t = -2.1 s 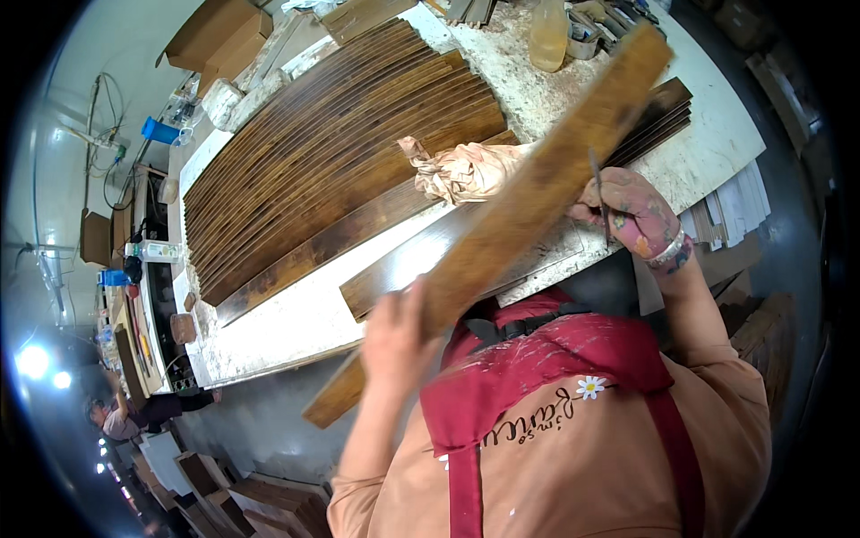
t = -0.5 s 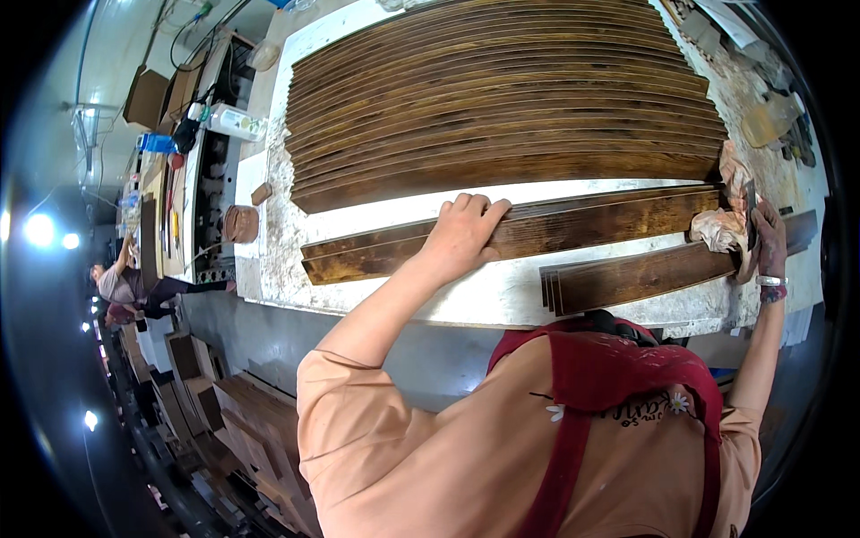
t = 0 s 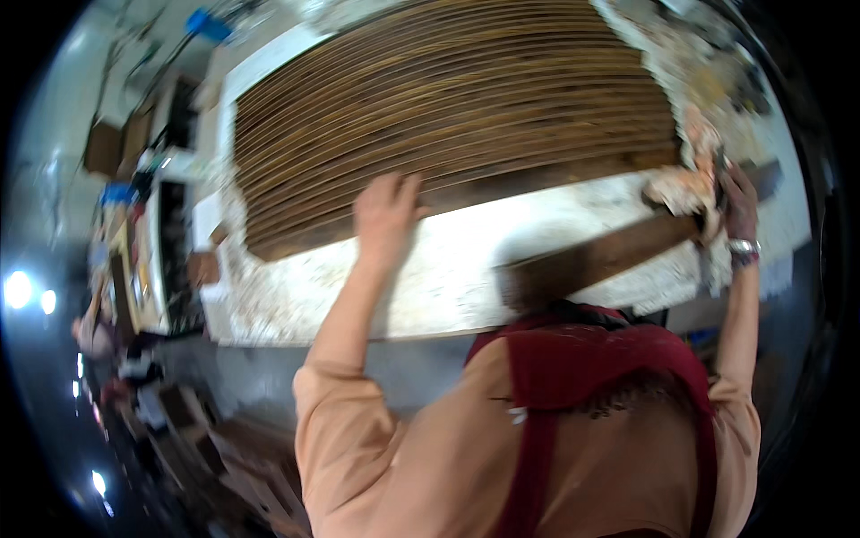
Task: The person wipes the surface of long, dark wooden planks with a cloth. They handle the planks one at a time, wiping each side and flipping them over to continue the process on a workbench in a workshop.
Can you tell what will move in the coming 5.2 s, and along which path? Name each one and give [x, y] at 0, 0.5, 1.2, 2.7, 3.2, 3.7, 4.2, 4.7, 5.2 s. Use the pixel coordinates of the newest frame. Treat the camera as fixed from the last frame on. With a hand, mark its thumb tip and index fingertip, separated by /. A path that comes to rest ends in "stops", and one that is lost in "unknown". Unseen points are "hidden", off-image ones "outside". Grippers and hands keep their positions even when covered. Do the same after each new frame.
long dark wooden plank: [470, 191] [496, 177] [466, 170] stops
long dark wooden plank: [468, 176] [467, 154] stops
long golden-brown wooden plank: [645, 239] [645, 239] [645, 239] [645, 239] [645, 239] [650, 240] [648, 251] [648, 243] [688, 222]
stained peach cloth: [691, 182] [769, 231] [769, 217] [776, 219] stops
flat metal scraper blade: [722, 188] [800, 246] [781, 200] hidden [488, 309] [598, 274] [681, 284] hidden hidden
left hand: [421, 209]/[415, 175] [440, 220]/[429, 178] [508, 307]/[488, 257] [506, 303]/[481, 245] [467, 291]/[444, 250] [502, 291]/[493, 254] [529, 288]/[533, 310] [513, 286]/[545, 290] [520, 307]/[514, 290]
right hand: [726, 178]/[724, 166] [803, 250]/[801, 240] [786, 207]/[783, 208] [639, 233]/[637, 236] [520, 303]/[517, 297] [599, 291]/[603, 286] [683, 289]/[679, 293] [619, 264]/[614, 249] [675, 202]/[667, 194]

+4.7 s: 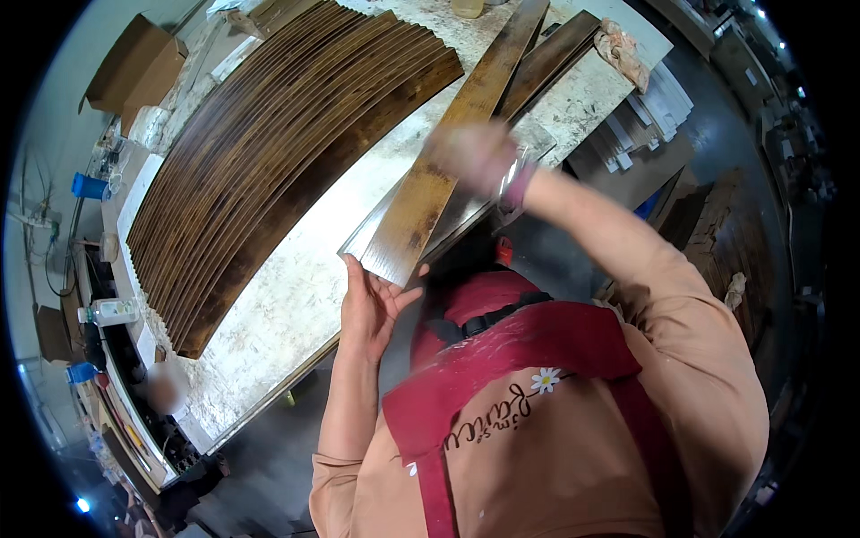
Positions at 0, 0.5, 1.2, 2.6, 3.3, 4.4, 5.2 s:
long golden-brown wooden plank: [454, 137] [447, 139] [451, 141] [428, 131] [481, 157] [485, 152] [482, 162]
stained peach cloth: [622, 54] [622, 54] [622, 54] [622, 54] [618, 53] [639, 32] [486, 107]
left hand: [345, 247]/[395, 240] [367, 264]/[369, 257] [376, 298]/[359, 299] [302, 275]/[304, 285] [355, 248]/[310, 241] [482, 167]/[451, 119] [493, 162]/[442, 109]
right hand: [434, 171]/[426, 164] [477, 94]/[469, 95] [549, 11]/[549, 14] [535, 48]/[499, 37] [619, 61]/[621, 47] [631, 36]/[630, 28] [498, 131]/[485, 105]

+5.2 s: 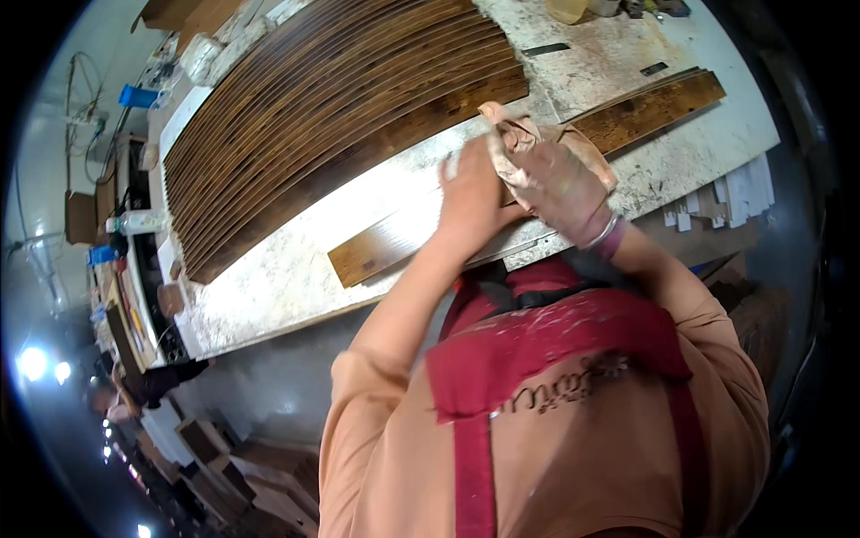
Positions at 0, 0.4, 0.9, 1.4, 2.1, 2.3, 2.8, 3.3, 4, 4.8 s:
long golden-brown wooden plank: [537, 168] [500, 183] [468, 195] [468, 195] [482, 191] [483, 190] [481, 191] [473, 194] [502, 182] [473, 191]
stained peach cloth: [531, 151] [585, 113] [400, 212] [353, 255] [539, 171] [538, 169] [552, 169] [549, 170] [609, 169] [393, 241]
left hand: [515, 213]/[479, 139] [372, 271]/[343, 226] [382, 271]/[319, 219] [383, 271]/[324, 220] [376, 270]/[400, 254] [379, 270]/[398, 257] [389, 266]/[399, 255] [391, 267]/[405, 255] [389, 272]/[368, 225] [391, 270]/[350, 213]
right hand: [535, 181]/[531, 147] [578, 128]/[587, 114] [414, 227]/[404, 211] [381, 271]/[368, 253] [542, 155]/[546, 125] [544, 155]/[547, 125] [559, 147]/[571, 123] [557, 146]/[566, 123] [624, 129]/[635, 112] [413, 277]/[396, 265]

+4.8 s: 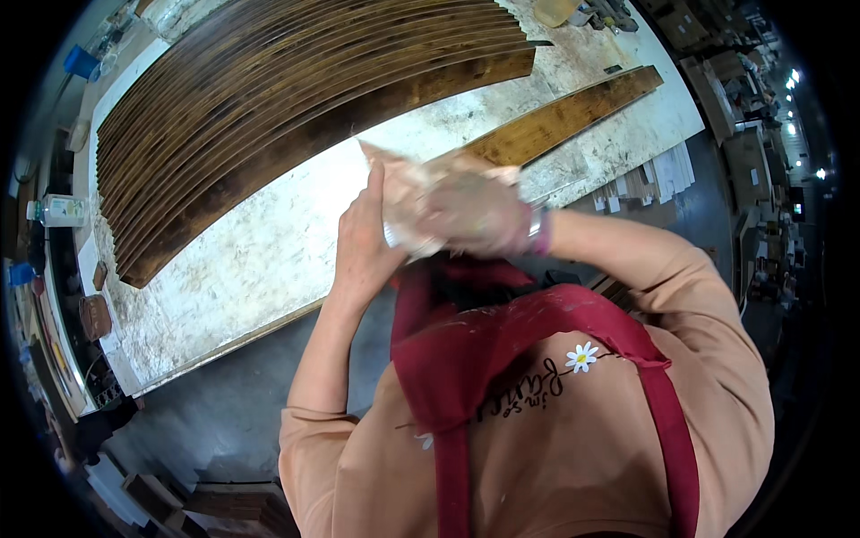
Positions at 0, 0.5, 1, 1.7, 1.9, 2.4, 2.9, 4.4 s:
long golden-brown wooden plank: [521, 139] [521, 136] [523, 141] [543, 130] [535, 137] [537, 132] [535, 131] [517, 147]
stained peach cloth: [419, 199] [481, 161] [583, 149] [612, 156] stops
flat metal scraper blade: [539, 43] [539, 43] [539, 43] [531, 44] [518, 49] [527, 45] [564, 38] [439, 227]
left hand: [416, 234]/[374, 164] [415, 228]/[377, 159] [420, 235]/[411, 176] [418, 248]/[427, 228] [400, 257]/[381, 208] [394, 254]/[373, 198] [391, 254]/[359, 200] [411, 242]/[356, 176]
right hand: [450, 235]/[432, 222] [494, 201]/[480, 187] [581, 151]/[579, 139] [545, 46]/[540, 41] [532, 47]/[527, 43] [538, 50]/[536, 46] [576, 44]/[572, 41] [472, 230]/[451, 213]

